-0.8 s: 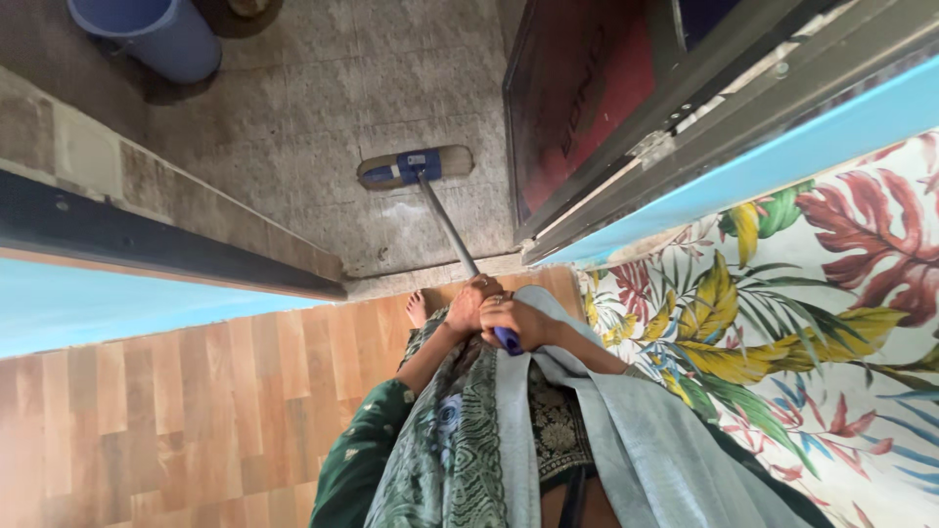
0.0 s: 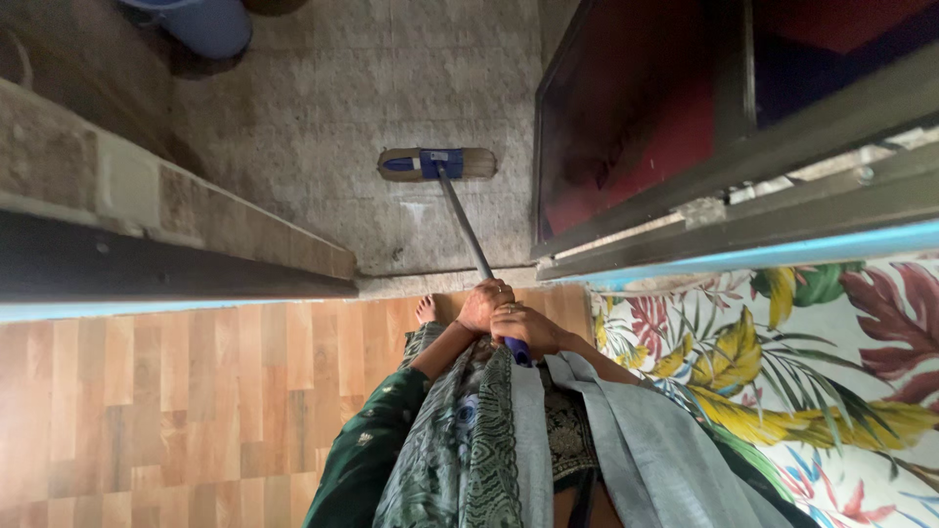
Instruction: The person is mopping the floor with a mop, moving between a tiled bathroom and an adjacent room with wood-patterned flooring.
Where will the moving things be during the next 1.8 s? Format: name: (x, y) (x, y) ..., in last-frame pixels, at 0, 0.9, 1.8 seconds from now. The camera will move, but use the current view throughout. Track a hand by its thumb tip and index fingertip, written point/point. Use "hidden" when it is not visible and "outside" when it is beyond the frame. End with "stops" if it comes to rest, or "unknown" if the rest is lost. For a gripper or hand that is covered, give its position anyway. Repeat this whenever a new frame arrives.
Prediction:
flat mop with grey pole and blue head: (461, 217) (451, 198) (463, 252)
left hand: (514, 315)/(511, 303) (503, 266)/(493, 266) (522, 342)/(514, 338)
right hand: (507, 354)/(503, 342) (478, 303)/(483, 297) (501, 389)/(504, 381)

